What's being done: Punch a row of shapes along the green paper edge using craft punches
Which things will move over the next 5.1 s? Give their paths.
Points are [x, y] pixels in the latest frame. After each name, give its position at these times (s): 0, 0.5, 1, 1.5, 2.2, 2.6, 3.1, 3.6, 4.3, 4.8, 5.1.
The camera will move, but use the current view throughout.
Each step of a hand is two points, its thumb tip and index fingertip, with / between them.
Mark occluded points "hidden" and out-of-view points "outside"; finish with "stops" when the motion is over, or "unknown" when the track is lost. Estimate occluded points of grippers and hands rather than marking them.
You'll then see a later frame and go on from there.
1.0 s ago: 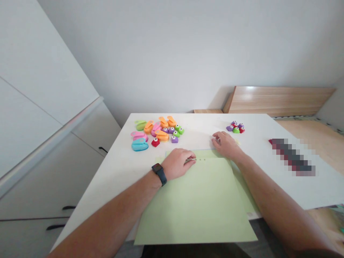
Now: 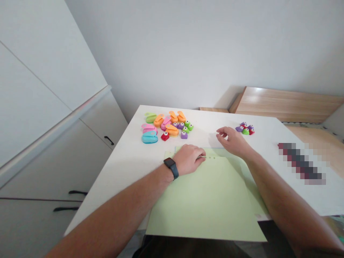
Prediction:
green craft punch: [190, 127] [190, 127] [190, 127] [191, 128] [217, 135] [219, 139] [216, 142] [219, 148] [217, 153] stops
right hand: [219, 136]/[217, 133] [215, 139]/[213, 135] [199, 129]/[198, 127] [192, 127]/[193, 127] [218, 134]/[220, 133] [218, 143]/[217, 135] [216, 148]/[215, 137] [221, 154]/[214, 145] [219, 159]/[211, 148] [219, 158]/[212, 150] [219, 158]/[212, 151]

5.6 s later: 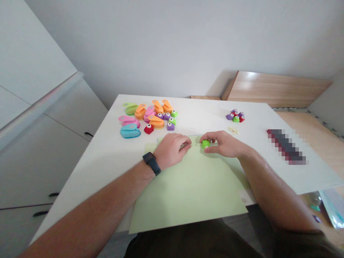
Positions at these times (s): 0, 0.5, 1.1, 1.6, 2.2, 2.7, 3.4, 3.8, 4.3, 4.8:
green craft punch: [205, 144] [206, 145] [206, 145] [205, 145] [205, 145] [205, 145] [207, 142] [211, 133] [221, 126] [227, 126]
right hand: [206, 150]/[201, 144] [205, 151]/[201, 146] [205, 151]/[201, 146] [205, 151]/[201, 146] [205, 151]/[201, 146] [205, 151]/[201, 146] [208, 147]/[202, 140] [214, 132]/[209, 132] [223, 121]/[220, 128] [226, 121]/[227, 129]

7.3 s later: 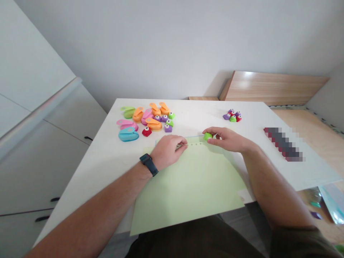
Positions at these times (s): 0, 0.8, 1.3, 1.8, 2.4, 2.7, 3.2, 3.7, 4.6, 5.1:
green craft punch: [208, 137] [206, 140] [206, 141] [205, 143] [242, 119] [239, 123] stops
green craft punch: [170, 123] [170, 123] [170, 123] [170, 123] [170, 123] [170, 123] [170, 123] [169, 122] [207, 138] [206, 143]
right hand: [209, 141]/[203, 135] [208, 144]/[202, 138] [208, 145]/[201, 139] [207, 148]/[201, 142] [238, 120]/[243, 118] [239, 122]/[241, 122] [186, 130]/[185, 124] [167, 124]/[169, 123] [209, 142]/[204, 138] [207, 149]/[199, 139]

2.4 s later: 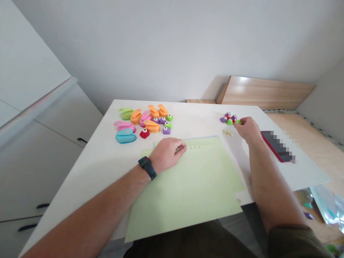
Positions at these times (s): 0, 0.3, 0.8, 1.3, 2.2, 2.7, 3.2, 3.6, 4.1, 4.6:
green craft punch: [168, 125] [168, 125] [168, 125] [168, 124] [206, 141] [204, 146] stops
right hand: [235, 124]/[240, 121] [236, 125]/[237, 125] [184, 133]/[184, 127] [165, 126]/[167, 125] [207, 144]/[202, 140] [205, 151]/[197, 142] [206, 153]/[199, 145] stops

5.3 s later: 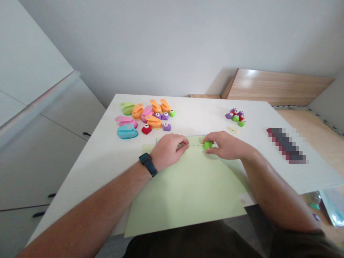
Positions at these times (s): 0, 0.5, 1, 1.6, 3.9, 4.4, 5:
green craft punch: [208, 145] [208, 145] [208, 145] [207, 145] hidden hidden [218, 125]

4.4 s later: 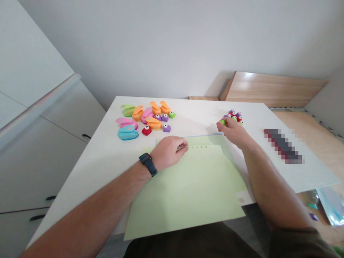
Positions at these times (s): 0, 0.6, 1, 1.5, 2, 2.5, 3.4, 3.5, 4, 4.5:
green craft punch: hidden [216, 126] [215, 126] [239, 118] [242, 119] [226, 120] stops
purple craft punch: [167, 128] [167, 128] [167, 128] [167, 128] [167, 128] [167, 128] [167, 128] [167, 128] [178, 125] [208, 133]

